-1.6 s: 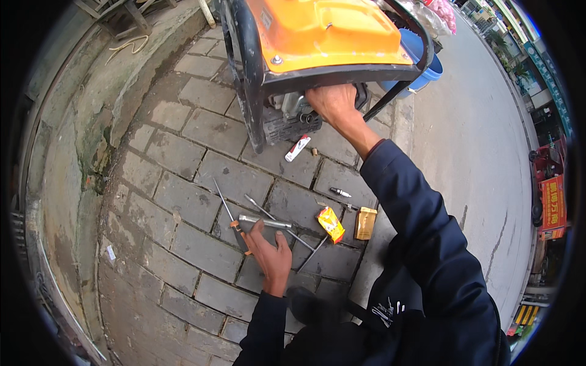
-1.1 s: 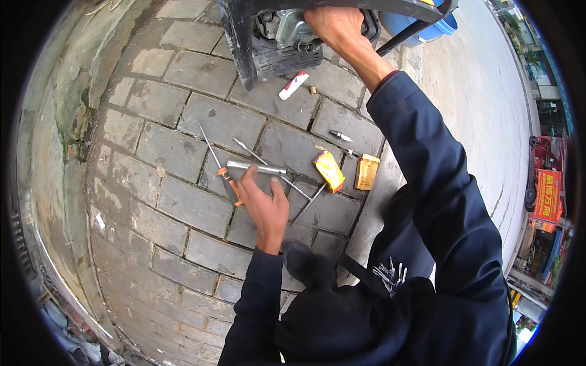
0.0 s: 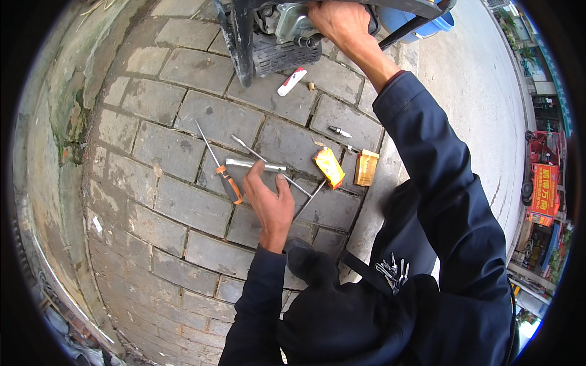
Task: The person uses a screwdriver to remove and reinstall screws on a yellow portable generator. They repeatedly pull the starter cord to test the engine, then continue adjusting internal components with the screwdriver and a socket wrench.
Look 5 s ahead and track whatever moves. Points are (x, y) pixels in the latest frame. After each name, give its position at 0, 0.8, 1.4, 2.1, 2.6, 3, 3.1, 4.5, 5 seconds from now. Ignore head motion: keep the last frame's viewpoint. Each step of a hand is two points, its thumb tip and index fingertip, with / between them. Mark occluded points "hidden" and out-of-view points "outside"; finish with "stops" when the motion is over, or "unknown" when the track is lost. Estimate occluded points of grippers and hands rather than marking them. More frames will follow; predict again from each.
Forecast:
spark plug with white ceramic insulator: hidden hidden hidden (351, 110) (346, 126) (343, 130) (343, 131) (349, 130) (349, 130)
right hand: (315, 4)/(321, 5) (310, 3)/(318, 3) (317, 2)/(324, 3) (356, 116)/(356, 123) (352, 129)/(351, 136) (351, 132)/(355, 133) (351, 132)/(357, 130) outside/(326, 2) (315, 1)/(316, 4)

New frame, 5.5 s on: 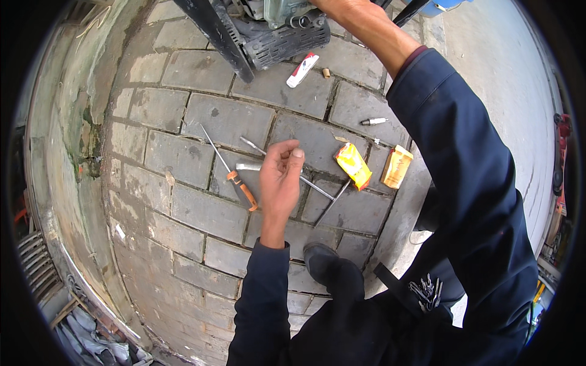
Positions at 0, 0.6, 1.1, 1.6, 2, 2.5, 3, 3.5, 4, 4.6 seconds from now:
left hand: (298, 151)/(296, 144) (304, 150)/(302, 143) (302, 148)/(300, 142) (291, 147)/(291, 139) (287, 149)/(287, 143) (284, 153)/(282, 147) (286, 152)/(285, 145) (285, 153)/(284, 146) (287, 152)/(287, 147) (291, 152)/(288, 145)

